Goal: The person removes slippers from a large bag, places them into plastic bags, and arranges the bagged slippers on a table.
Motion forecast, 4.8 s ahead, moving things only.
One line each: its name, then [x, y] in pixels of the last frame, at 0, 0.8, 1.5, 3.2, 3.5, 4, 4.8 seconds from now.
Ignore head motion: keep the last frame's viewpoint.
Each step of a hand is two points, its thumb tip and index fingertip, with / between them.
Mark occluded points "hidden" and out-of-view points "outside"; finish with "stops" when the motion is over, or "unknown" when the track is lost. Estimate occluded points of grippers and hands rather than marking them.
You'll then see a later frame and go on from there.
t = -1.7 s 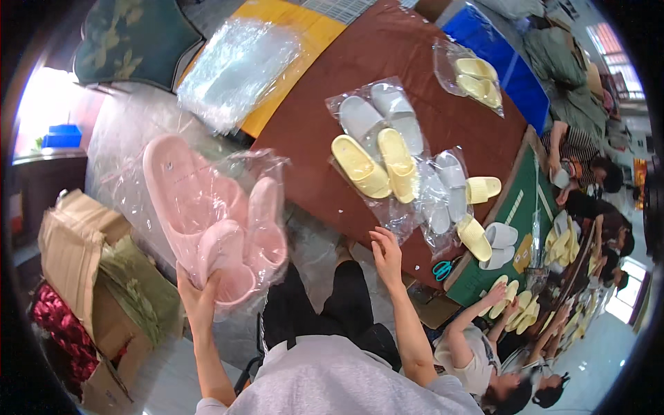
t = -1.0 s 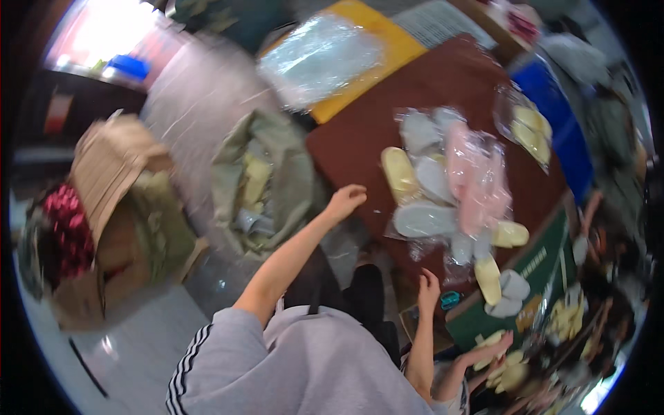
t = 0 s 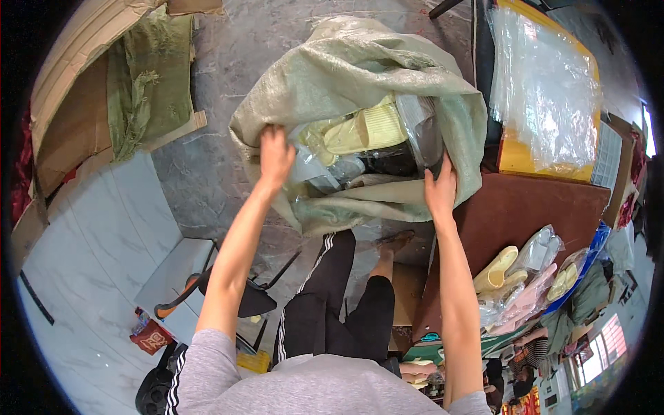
large green woven sack: [358, 124] [374, 123] stops
pair of yellow slippers: [358, 131] [356, 138] [317, 169] [526, 322] [517, 333] hidden hidden
pair of gray slippers: hidden hidden hidden outside outside [543, 385] [519, 372]
pair of gray slippers: hidden hidden [421, 179] outside outside outside hidden
clear plastic bag: hidden hidden hidden [530, 401] outside [549, 381] [523, 362]
clear plastic bag: hidden hidden [438, 195] outside outside outside hidden
clear plastic bag: [355, 133] [354, 141] [310, 165] [527, 319] [518, 331] hidden hidden
left hand: [290, 146]/[282, 122] [313, 159]/[319, 138] [264, 178]/[266, 169] [551, 398]/[549, 398] outside [586, 369]/[599, 357] [545, 351]/[537, 347]
right hand: [427, 172]/[445, 149] [396, 136]/[374, 117] [387, 215]/[390, 185] [503, 353]/[510, 352] [519, 366]/[525, 345] [509, 401]/[519, 385] [483, 406]/[486, 400]

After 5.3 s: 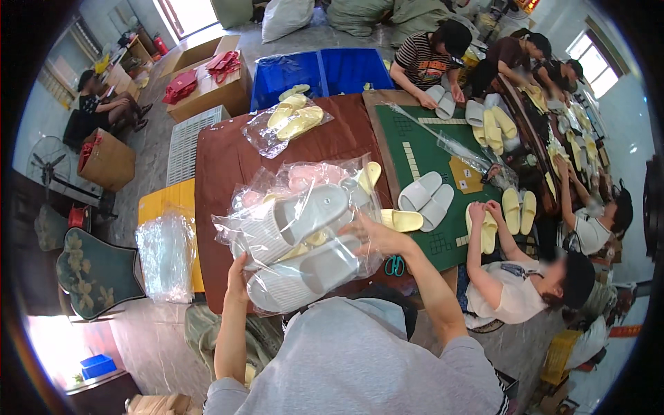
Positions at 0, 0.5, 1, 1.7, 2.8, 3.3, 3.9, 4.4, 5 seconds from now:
pair of gray slippers: [299, 247] [330, 245] [356, 230] [376, 240] [477, 225] stops
pair of gray slippers: hidden hidden hidden hidden [334, 217] [338, 217] [284, 226] [249, 229] [274, 233]
clear plastic bag: [296, 241] [321, 245] [346, 230] [342, 244] [220, 274] [142, 257] [177, 250] [168, 255] [168, 255]
clear plastic bag: hidden hidden hidden hidden [337, 222] [337, 220] [283, 230] [246, 236] [277, 237]
left hand: [242, 253]/[256, 248] [255, 256]/[257, 236] [256, 208]/[272, 211] [286, 233]/[278, 210] [186, 310]/[168, 300] [136, 292]/[123, 289] [162, 289]/[153, 293] [226, 262]/[233, 257] [244, 262]/[259, 258]
right hand: [355, 256]/[343, 211] [362, 250]/[356, 239] [403, 254]/[401, 245] [420, 239]/[415, 232] [348, 222]/[347, 227] [365, 215]/[368, 213] [320, 241]/[324, 240] [283, 258]/[288, 251] [320, 249]/[322, 248]

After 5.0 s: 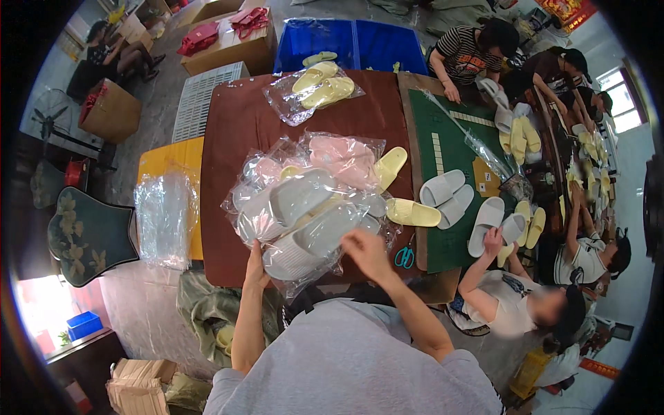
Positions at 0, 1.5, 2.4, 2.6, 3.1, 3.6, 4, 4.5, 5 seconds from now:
pair of gray slippers: [306, 223] [330, 219] [385, 204] [385, 202] [390, 209] [439, 217] [462, 195] [458, 191] [458, 191]
clear plastic bag: [309, 228] [337, 232] [378, 205] [376, 204] [369, 209] [313, 198] [279, 211] [242, 239] [164, 217]
left hand: [255, 239]/[271, 235] [273, 224]/[282, 220] [305, 209]/[303, 213] [295, 206]/[295, 207] [280, 203]/[280, 194] [235, 186]/[240, 189] [215, 241]/[220, 239] [190, 281]/[195, 278] [131, 261]/[134, 254]
right hand: [347, 241]/[349, 239] [382, 244]/[387, 209] [425, 247]/[435, 238] [431, 243]/[440, 233] [441, 243]/[450, 234] [473, 253]/[485, 234] [468, 223]/[476, 221] [323, 206]/[315, 199] [325, 224]/[321, 217]

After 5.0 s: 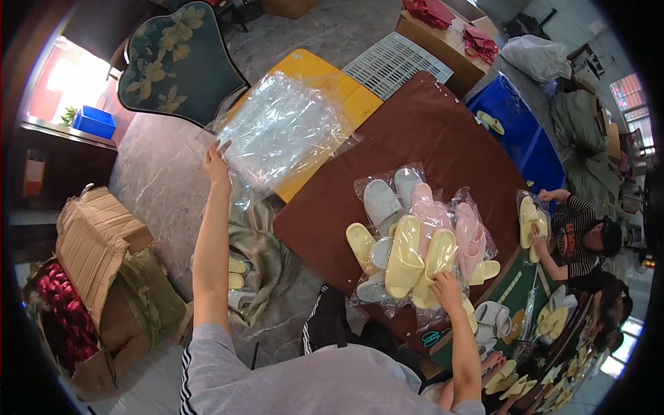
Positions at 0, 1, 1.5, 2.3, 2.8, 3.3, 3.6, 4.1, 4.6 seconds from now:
pair of yellow slippers: [420, 261] [408, 282] [424, 295] [419, 293] [425, 295] [449, 297] [444, 297] [428, 308] [429, 320]
clear plastic bag: [420, 264] [426, 288] [463, 324] [472, 350] [476, 363] [503, 365] [505, 361] [498, 369] [462, 337]
left hand: [212, 145]/[220, 140] [368, 255]/[372, 261] [398, 279]/[402, 283] [407, 284]/[416, 285] [421, 292]/[424, 280] [471, 253]/[469, 250] [451, 283]/[449, 277] [444, 282]/[451, 268] [421, 279]/[430, 281]
right hand: [432, 287]/[436, 280] [418, 294]/[421, 295] [426, 340]/[431, 337] [457, 349]/[463, 331] [466, 350]/[476, 335] [477, 359]/[483, 355] [471, 361]/[475, 358] stops

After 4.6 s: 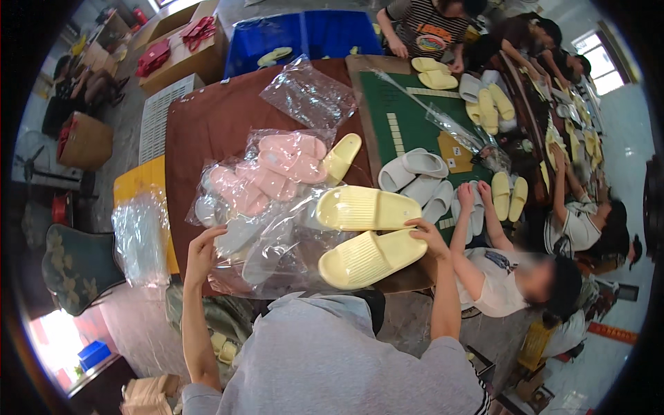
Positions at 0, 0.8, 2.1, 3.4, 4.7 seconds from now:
pair of pink slippers: [293, 157] [293, 157] [281, 191] [371, 158] [438, 136]
pair of yellow slippers: [370, 233] [480, 208] stops
clear plastic bag: [272, 249] [199, 244] [136, 245] [144, 237] [144, 237]
clear plastic bag: [293, 154] [293, 154] [272, 192] [378, 149] [442, 156]
left hand: [213, 240]/[224, 233] [155, 283]/[146, 274] [132, 289]/[128, 288] [325, 170]/[321, 165] [419, 154]/[405, 129]
right hand: [412, 235]/[406, 225] [327, 188]/[326, 175] [300, 226]/[302, 226] [389, 200]/[387, 199] [454, 195]/[463, 183]

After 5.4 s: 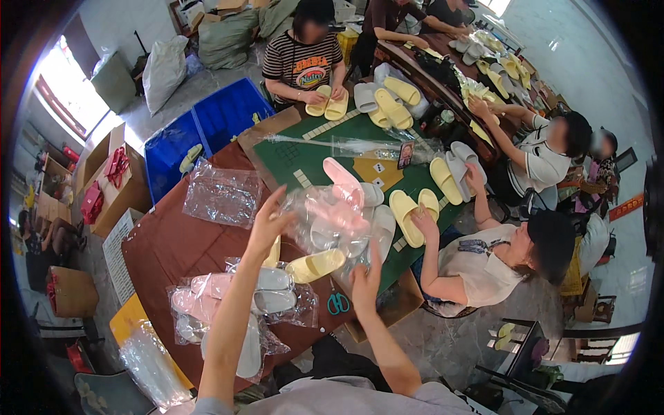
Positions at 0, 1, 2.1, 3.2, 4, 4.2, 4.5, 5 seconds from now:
pair of gray slippers: [274, 290] [274, 290] [248, 315] [255, 339] [252, 340] [254, 345] [257, 345] [332, 297]
clear plastic bag: [327, 223] [199, 338] [210, 335] hidden hidden hidden hidden hidden
clear plastic bag: [284, 298] [284, 298] [254, 311] [255, 344] [234, 332] [232, 338] [213, 323] [228, 352]
left hand: [291, 216]/[284, 187] [201, 376]/[190, 360] [205, 365]/[183, 356] [215, 351]/[217, 343] [180, 332]/[188, 340] [175, 336]/[184, 333] [157, 331]/[165, 337] [167, 362]/[172, 361]
right hand: [357, 267]/[372, 243] [244, 351]/[239, 342] [285, 290]/[278, 276] [265, 350]/[255, 341] [262, 351]/[255, 344] [262, 356]/[259, 349] [270, 353]/[265, 350] [332, 291]/[331, 287]

